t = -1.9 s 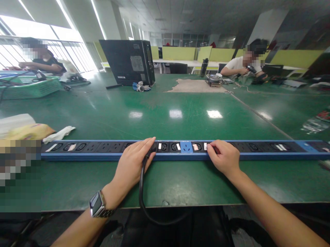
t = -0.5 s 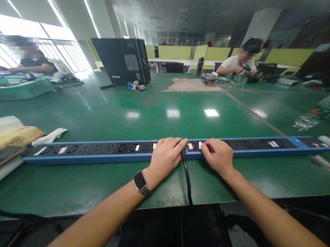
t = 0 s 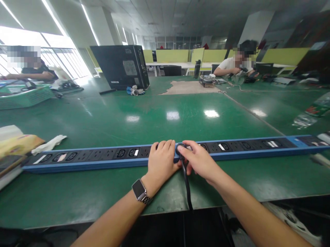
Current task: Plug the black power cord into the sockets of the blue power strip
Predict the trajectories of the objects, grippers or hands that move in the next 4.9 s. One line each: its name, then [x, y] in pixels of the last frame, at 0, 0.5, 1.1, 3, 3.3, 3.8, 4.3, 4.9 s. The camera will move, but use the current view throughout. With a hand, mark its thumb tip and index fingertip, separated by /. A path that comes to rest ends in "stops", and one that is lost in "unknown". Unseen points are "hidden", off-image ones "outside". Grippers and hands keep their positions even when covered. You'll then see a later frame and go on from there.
black power cord with plug: [187, 183] [292, 150] [248, 176] hidden [316, 168] [321, 183] outside [251, 169]
left hand: [178, 157]/[176, 144] [185, 161]/[176, 143] [185, 161]/[176, 143] [214, 159]/[209, 138] [214, 159]/[210, 139] [214, 159]/[210, 138] [202, 159]/[193, 141] [203, 160]/[193, 140]
right hand: [174, 148]/[177, 143] [254, 113]/[238, 108] [217, 139]/[217, 144] unknown

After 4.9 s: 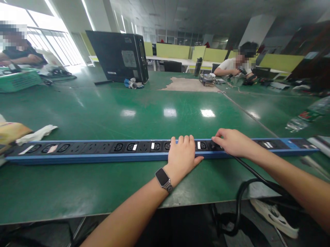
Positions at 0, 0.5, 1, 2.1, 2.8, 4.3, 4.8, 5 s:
black power cord with plug: [249, 168] [244, 181] [238, 168] hidden [124, 182] [175, 177] [185, 177] [162, 154]
left hand: [203, 157]/[193, 137] [191, 157]/[182, 138] [185, 158]/[177, 137] [172, 153]/[163, 130] [143, 146]/[146, 133] [180, 145]/[180, 139] [180, 148]/[186, 138] [177, 111]/[178, 99]
right hand: [213, 138]/[216, 142] [212, 142]/[217, 143] [192, 131]/[192, 138] unknown

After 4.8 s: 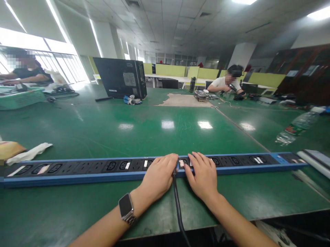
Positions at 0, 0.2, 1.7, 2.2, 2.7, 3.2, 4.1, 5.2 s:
black power cord with plug: [177, 199] [153, 174] [231, 204] [283, 192] [279, 198] [239, 196] [205, 199] [87, 203]
left hand: [173, 166]/[179, 156] [168, 132]/[169, 121] [178, 175]/[175, 157] [180, 175]/[175, 156] [179, 175]/[175, 156] [179, 175]/[175, 156] [179, 172]/[174, 150] [118, 141]/[119, 131]
right hand: [186, 165]/[187, 157] [207, 145]/[198, 147] [206, 161]/[207, 158] [246, 153]/[246, 152] [246, 159]/[247, 158] [206, 156]/[208, 158] [177, 157]/[179, 159] [198, 154]/[200, 159]

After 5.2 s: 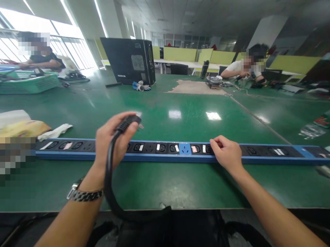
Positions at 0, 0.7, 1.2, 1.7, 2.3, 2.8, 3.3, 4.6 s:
black power cord with plug: [108, 175] [136, 181] [175, 180] [190, 181] [238, 183] [237, 184] [327, 169] outside
left hand: [133, 120]/[133, 112] [152, 149]/[153, 141] [182, 150]/[184, 138] [187, 151]/[191, 142] [223, 149]/[227, 140] [224, 155]/[227, 144] [216, 161]/[209, 141] [216, 161]/[210, 141]
right hand: [211, 140]/[212, 145] [212, 142]/[213, 146] [212, 141]/[213, 146] [217, 139]/[217, 145] [242, 138]/[240, 145] [233, 135]/[231, 143] [281, 119]/[283, 121] outside

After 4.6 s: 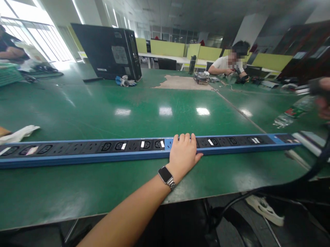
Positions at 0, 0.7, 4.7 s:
black power cord with plug: [322, 158] [227, 173] [147, 177]
left hand: [201, 155]/[194, 136] [175, 157]/[170, 139] [162, 140]/[163, 131]
right hand: [295, 91]/[296, 101] [201, 139]/[205, 140] [244, 196]/[229, 176]

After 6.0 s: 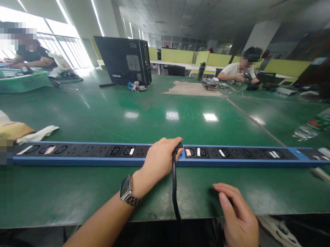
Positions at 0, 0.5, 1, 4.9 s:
black power cord with plug: [174, 185] [183, 188] [205, 180] [230, 192]
left hand: [182, 149]/[183, 141] [184, 163]/[189, 142] [180, 165]/[177, 143] unknown
right hand: [222, 196]/[216, 192] [216, 192]/[212, 188] [199, 137]/[190, 152] [213, 150]/[216, 149]

